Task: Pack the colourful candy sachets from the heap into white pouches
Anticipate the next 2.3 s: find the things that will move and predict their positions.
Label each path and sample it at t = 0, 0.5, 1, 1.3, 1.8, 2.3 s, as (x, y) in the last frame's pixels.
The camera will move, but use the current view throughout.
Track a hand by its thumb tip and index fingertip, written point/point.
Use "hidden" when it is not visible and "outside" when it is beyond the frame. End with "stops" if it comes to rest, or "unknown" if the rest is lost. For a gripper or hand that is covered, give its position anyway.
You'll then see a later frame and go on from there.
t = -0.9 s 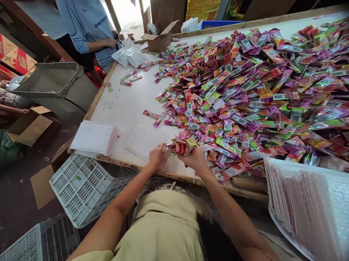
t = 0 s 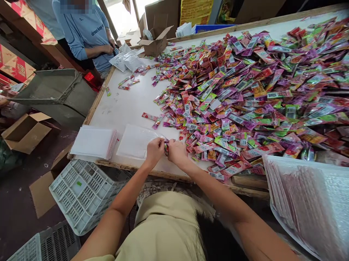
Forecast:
white padded pouch: (140, 144) (148, 133) (155, 127) (157, 127) (155, 131) (155, 136)
bunch of colourful candy sachets: (166, 147) (169, 150) (173, 154) (175, 156) (174, 153) (172, 151)
left hand: (163, 142)/(166, 143) (170, 148)/(176, 142) (164, 154)/(162, 152) (167, 157)/(166, 157) (170, 150)/(168, 147) (167, 149)/(167, 147)
right hand: (171, 153)/(172, 143) (170, 154)/(172, 149) (172, 151)/(174, 149) (171, 151)/(171, 147) (166, 165)/(163, 154) (168, 154)/(171, 142)

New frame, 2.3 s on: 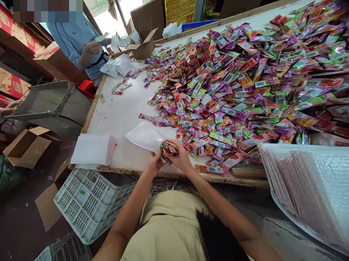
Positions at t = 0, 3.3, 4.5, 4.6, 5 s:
white padded pouch: (148, 138) (162, 159) stops
left hand: (163, 150)/(163, 148) (155, 189)/(160, 182) (143, 169)/(144, 161) (143, 174)/(147, 161) (154, 183)/(161, 174)
right hand: (165, 154)/(166, 142) (162, 182)/(155, 181) unknown

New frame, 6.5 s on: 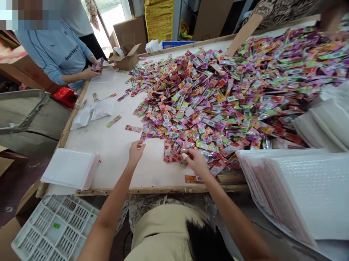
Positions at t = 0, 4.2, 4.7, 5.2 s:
left hand: (144, 143)/(141, 139) (152, 114)/(153, 112) (152, 137)/(142, 126) unknown
right hand: (184, 154)/(181, 153) (183, 121)/(170, 116) (187, 140)/(199, 126) (190, 129)/(187, 123)

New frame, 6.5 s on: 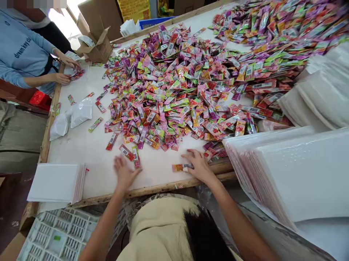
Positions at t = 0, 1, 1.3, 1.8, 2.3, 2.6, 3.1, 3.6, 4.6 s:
bunch of mostly purple candy sachets: hidden hidden hidden (137, 149) (134, 125) (132, 147) (134, 144) (133, 146) (145, 137)
bunch of colourful candy sachets: hidden hidden hidden (194, 144) (174, 134) (199, 143) (183, 147) (191, 148) (170, 144)
left hand: (140, 166)/(121, 154) (148, 142)/(150, 140) (139, 142)/(141, 140) (135, 149)/(137, 148) (137, 131)/(139, 130) (134, 149)/(130, 144) (141, 146)/(138, 144) (139, 148)/(135, 149) (152, 138)/(148, 139)
right hand: (188, 164)/(182, 155) (181, 140)/(182, 132) (185, 153)/(183, 147) (189, 149)/(191, 148) (173, 138)/(175, 134) (192, 147)/(194, 141) (178, 149)/(184, 149) (183, 149)/(185, 149) (166, 147)/(169, 144)

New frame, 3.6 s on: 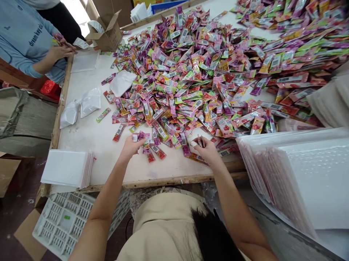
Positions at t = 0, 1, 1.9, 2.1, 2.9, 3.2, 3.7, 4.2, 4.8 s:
bunch of mostly purple candy sachets: (140, 138) (151, 130) (157, 128) (151, 131) (145, 134) (156, 137) (133, 139) (140, 137) (145, 146)
bunch of colourful candy sachets: (200, 143) (177, 138) (178, 130) (187, 135) (193, 139) (184, 145) (212, 134) (205, 131) (211, 153)
left hand: (146, 140)/(142, 141) (158, 131)/(154, 132) (166, 128)/(162, 128) (158, 129)/(154, 131) (155, 133)/(150, 138) (163, 137)/(158, 137) (144, 136)/(140, 138) (149, 136)/(143, 138) (159, 148)/(156, 141)
right hand: (191, 144)/(193, 144) (173, 141)/(176, 138) (174, 134)/(176, 130) (180, 136)/(181, 134) (187, 141)/(188, 140) (183, 147)/(185, 148) (198, 139)/(202, 133) (199, 134)/(200, 134) (206, 158)/(207, 152)

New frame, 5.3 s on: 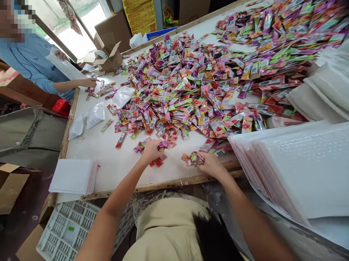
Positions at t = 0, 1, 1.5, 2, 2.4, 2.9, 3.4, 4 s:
bunch of mostly purple candy sachets: (161, 146) (136, 154) (120, 134) (121, 151) (122, 152) (142, 144) (125, 154) (126, 157)
bunch of colourful candy sachets: (194, 159) (188, 153) (201, 144) (194, 148) (199, 147) (171, 137) (173, 138) (201, 138)
left hand: (161, 148)/(161, 149) (143, 151)/(142, 153) (125, 139)/(120, 139) (126, 149)/(123, 150) (131, 149)/(129, 146) (144, 147)/(143, 144) (131, 152)/(127, 149) (132, 158)/(132, 150)
right hand: (198, 163)/(197, 162) (181, 157)/(183, 152) (201, 149)/(205, 147) (199, 155)/(199, 151) (194, 153)/(197, 147) (177, 137)/(174, 136) (180, 139)/(177, 137) (188, 140)/(192, 134)

